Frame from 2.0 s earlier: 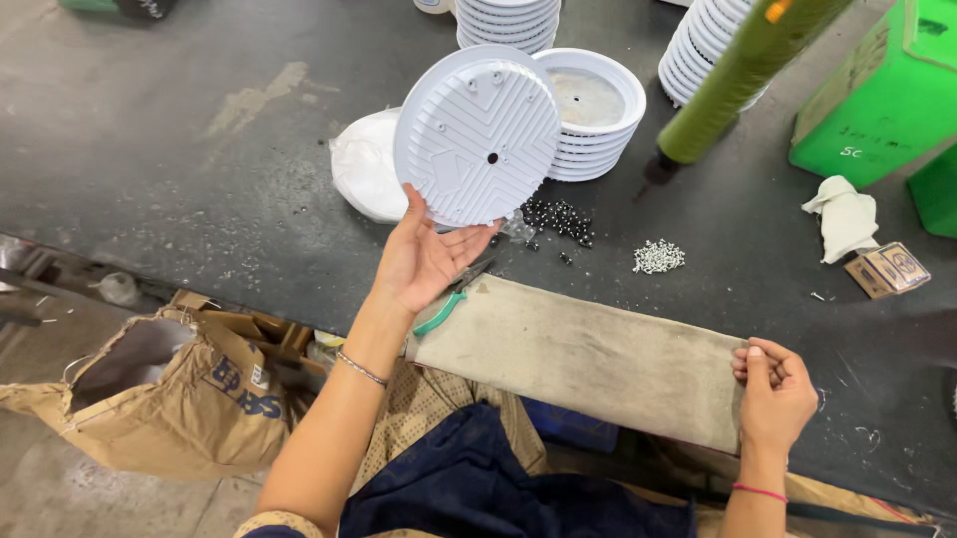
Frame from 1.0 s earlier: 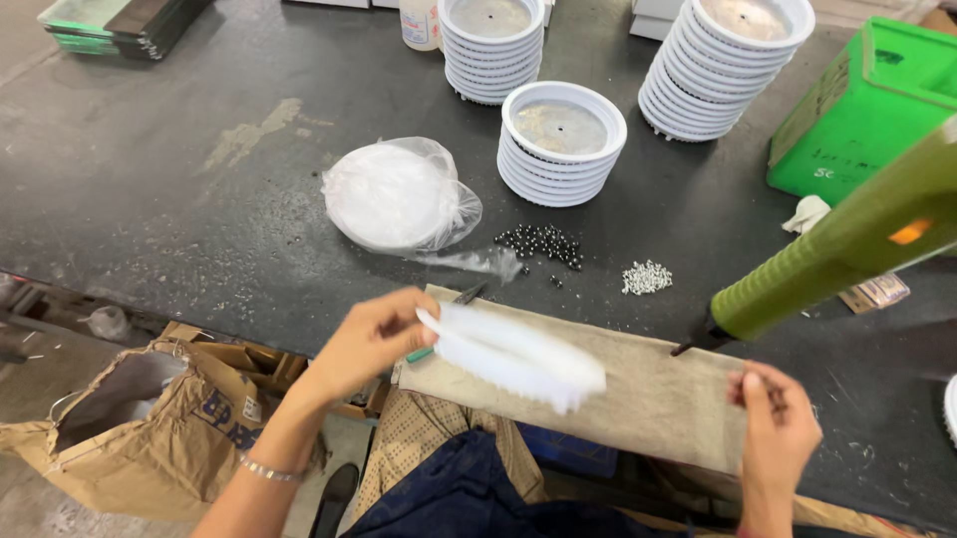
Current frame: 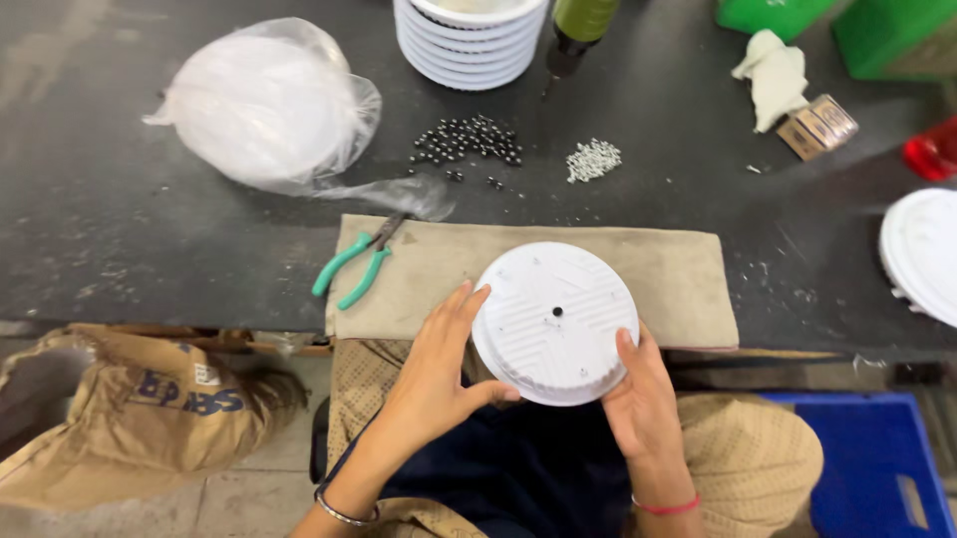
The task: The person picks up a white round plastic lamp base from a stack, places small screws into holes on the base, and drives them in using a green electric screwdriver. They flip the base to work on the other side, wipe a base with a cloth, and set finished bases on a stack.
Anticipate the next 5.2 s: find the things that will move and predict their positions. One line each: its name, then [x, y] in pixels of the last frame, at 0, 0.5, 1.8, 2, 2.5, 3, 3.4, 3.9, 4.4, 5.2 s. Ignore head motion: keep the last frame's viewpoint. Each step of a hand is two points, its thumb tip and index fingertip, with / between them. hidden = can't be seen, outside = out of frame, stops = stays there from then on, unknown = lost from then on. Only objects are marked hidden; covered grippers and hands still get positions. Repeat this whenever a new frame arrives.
white round plastic lamp base: [555, 321] [544, 272] [543, 266] [543, 266] [546, 266] [548, 279] [547, 271] stops
green electric screwdriver: [580, 22] [580, 22] [580, 22] [580, 22] [580, 22] [580, 22] [580, 22] [682, 76] [736, 189] [707, 189]
left hand: [514, 393]/[481, 288] [511, 343]/[485, 258] unknown
right hand: [630, 333]/[613, 307] [658, 267]/[676, 248] [644, 258]/[646, 251] [636, 280]/[647, 262] [578, 327]/[619, 267] [597, 317]/[618, 266] [597, 297]/[635, 228] [612, 35]/[621, 67] [625, 181]/[632, 203] [605, 186]/[614, 207]

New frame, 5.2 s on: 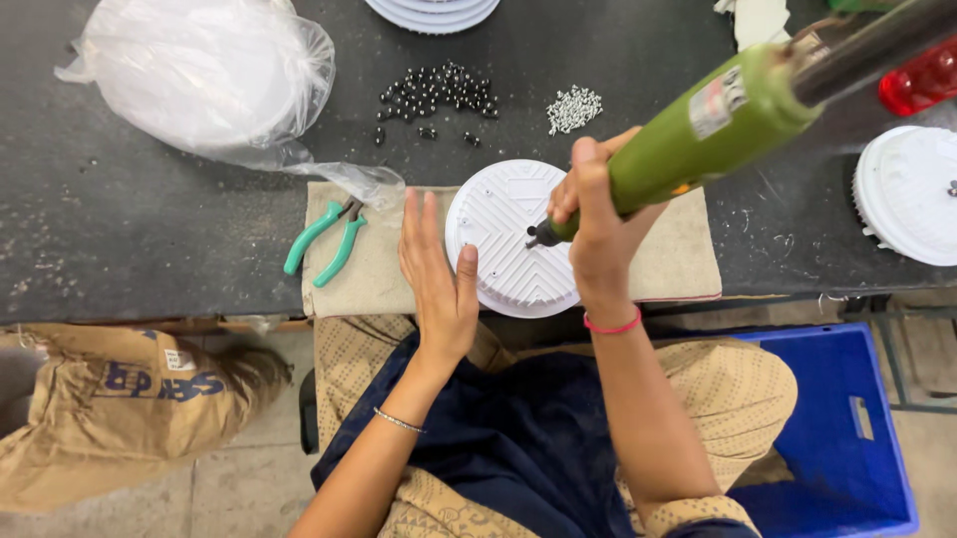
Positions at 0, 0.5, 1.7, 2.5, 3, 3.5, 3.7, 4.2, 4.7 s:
green electric screwdriver: [691, 142] [688, 152] [832, 115] [816, 222] [818, 214] [821, 221] [819, 216] [806, 207] [774, 178]
left hand: [472, 247]/[428, 196] [477, 249]/[436, 198] [393, 204]/[362, 164] [420, 105]/[418, 101] [475, 186]/[480, 176] [516, 237]/[520, 229] [517, 240]/[522, 232] [492, 254]/[525, 226] [493, 286]/[528, 231]
right hand: [588, 145]/[598, 167] [577, 148]/[592, 168] [736, 116]/[741, 144] [744, 211]/[768, 223] [729, 214]/[747, 228] [729, 218]/[747, 233] [726, 216]/[744, 229] [716, 209]/[731, 222] [683, 190]/[702, 199]

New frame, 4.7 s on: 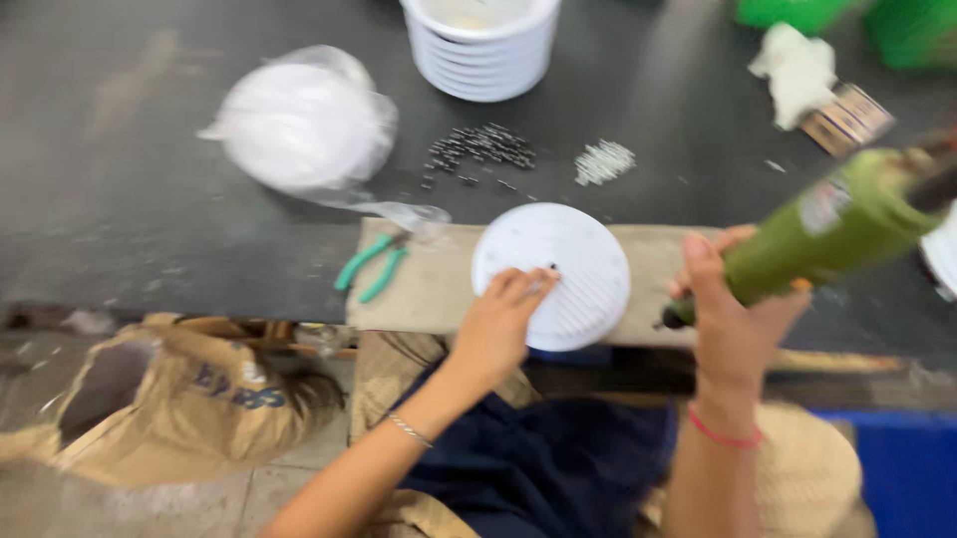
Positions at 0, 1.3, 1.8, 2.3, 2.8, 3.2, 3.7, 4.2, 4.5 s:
green electric screwdriver: [808, 236] [781, 280] [794, 278] [809, 273] [805, 272] [860, 264] [844, 252] [836, 252] [831, 248]
left hand: [518, 326]/[553, 276] [315, 209]/[123, 201] [136, 221]/outside outside/[67, 129] outside/[44, 139] outside [366, 292]/[404, 181] unknown
right hand: [697, 242]/[717, 251] [766, 252]/[765, 266] [767, 250]/[771, 264] [773, 249]/[772, 269] [764, 246]/[768, 268] [779, 237]/[797, 258] [780, 227]/[790, 250] stops

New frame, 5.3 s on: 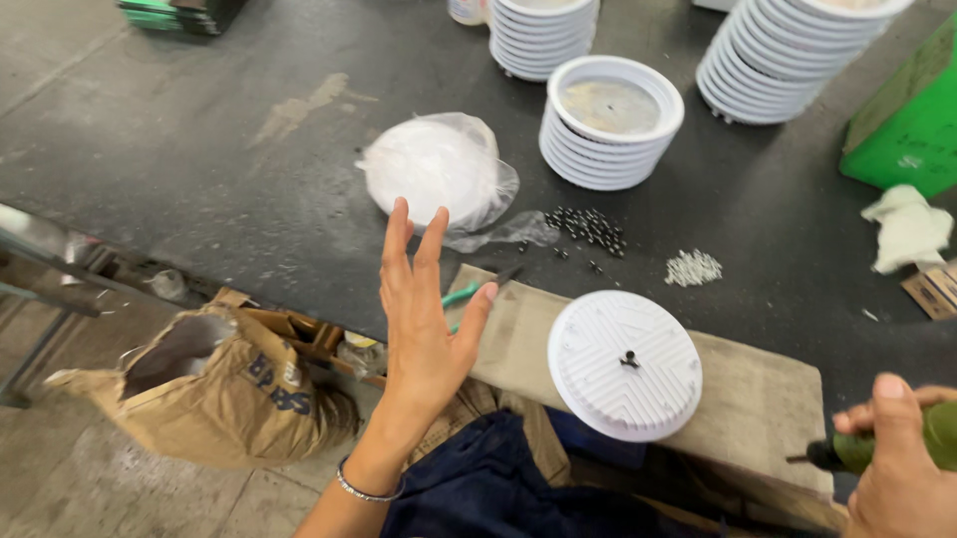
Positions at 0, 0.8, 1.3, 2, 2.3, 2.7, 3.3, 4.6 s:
green electric screwdriver: [912, 441] [899, 333] [849, 314] [819, 309] [812, 307] [801, 312] [856, 301] [831, 317]
left hand: [490, 292]/[443, 216] [609, 392]/[622, 355] [614, 396]/[627, 366] [614, 397]/[628, 364] [614, 398]/[626, 364] [612, 398]/[627, 364] [615, 388]/[626, 363] [621, 377]/[623, 365]
right hand: [886, 396]/[892, 414] [777, 304]/[792, 327] [727, 291]/[736, 310] [710, 290]/[719, 310] [703, 291]/[714, 310] [696, 298]/[708, 313] [743, 287]/[750, 303] [716, 301]/[732, 319]

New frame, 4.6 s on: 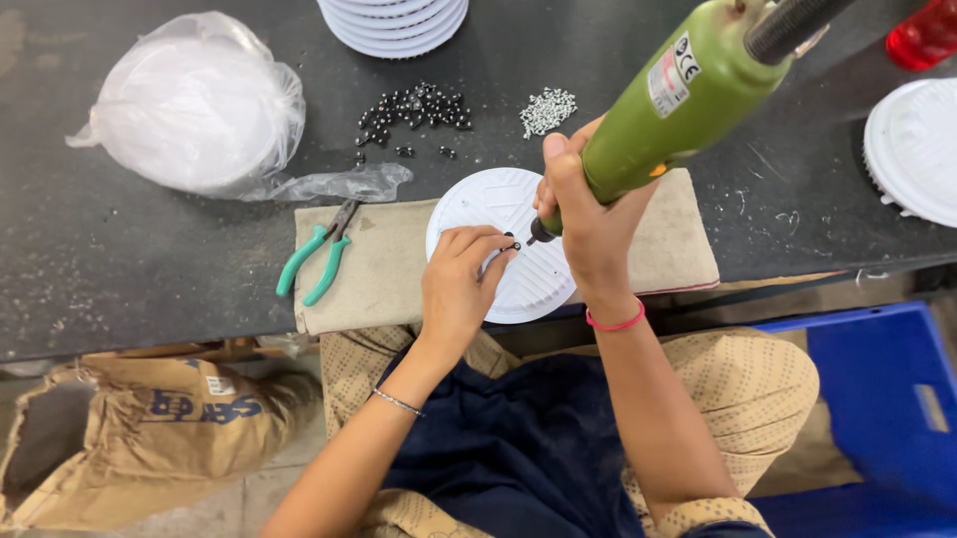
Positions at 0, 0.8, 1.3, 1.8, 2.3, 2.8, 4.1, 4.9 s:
green electric screwdriver: [665, 112] [658, 112] [646, 126] [735, 108] [655, 129] [647, 124] [674, 139] [709, 111]
left hand: [511, 254]/[507, 242] [515, 258]/[511, 242] [513, 259]/[513, 245] [511, 258]/[512, 235] [506, 268]/[492, 230] [508, 271]/[484, 218] [525, 259]/[520, 238] [513, 272]/[510, 243]
right hand: [555, 141]/[575, 155] [542, 144]/[558, 158] [536, 153]/[555, 166] [609, 129]/[622, 146] [541, 157]/[559, 166] [529, 154]/[549, 166] [642, 119]/[639, 162] [564, 139]/[579, 156]

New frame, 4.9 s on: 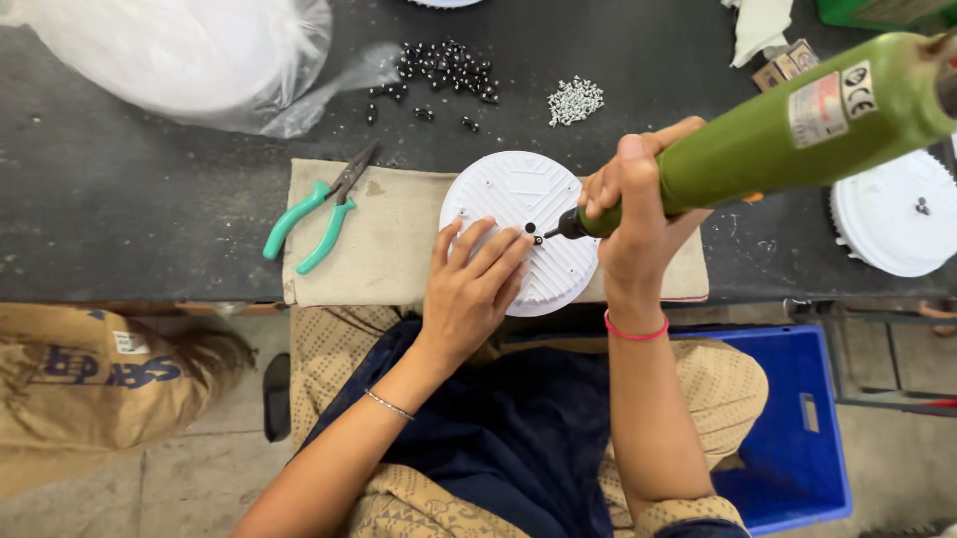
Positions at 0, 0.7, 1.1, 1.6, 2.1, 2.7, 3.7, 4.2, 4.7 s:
white round plastic lamp base: [523, 233] [524, 233] [525, 233] [525, 233] [523, 234] [524, 233] [490, 264] [512, 277] [541, 222]
green electric screwdriver: [763, 143] [771, 157] [758, 161] [743, 162] [736, 151] [722, 151] outside stops
small black clip with screws: [535, 241] [538, 242] [538, 241] [538, 241] [533, 239] [533, 239] [486, 266] hidden hidden
left hand: [520, 265]/[524, 235] [523, 270]/[529, 236] [526, 267]/[529, 235] [526, 268]/[529, 240] [525, 263]/[504, 212] [526, 266]/[502, 211] [442, 313]/[454, 293] [407, 341]/[426, 330] [428, 255]/[422, 212]
right hand: [632, 145]/[640, 165] [638, 149]/[648, 163] [626, 152]/[640, 167] [618, 155]/[629, 169] [629, 150]/[638, 165] [607, 154]/[619, 165] [604, 201]/[586, 188] [663, 191]/[628, 187] [609, 227]/[615, 212]

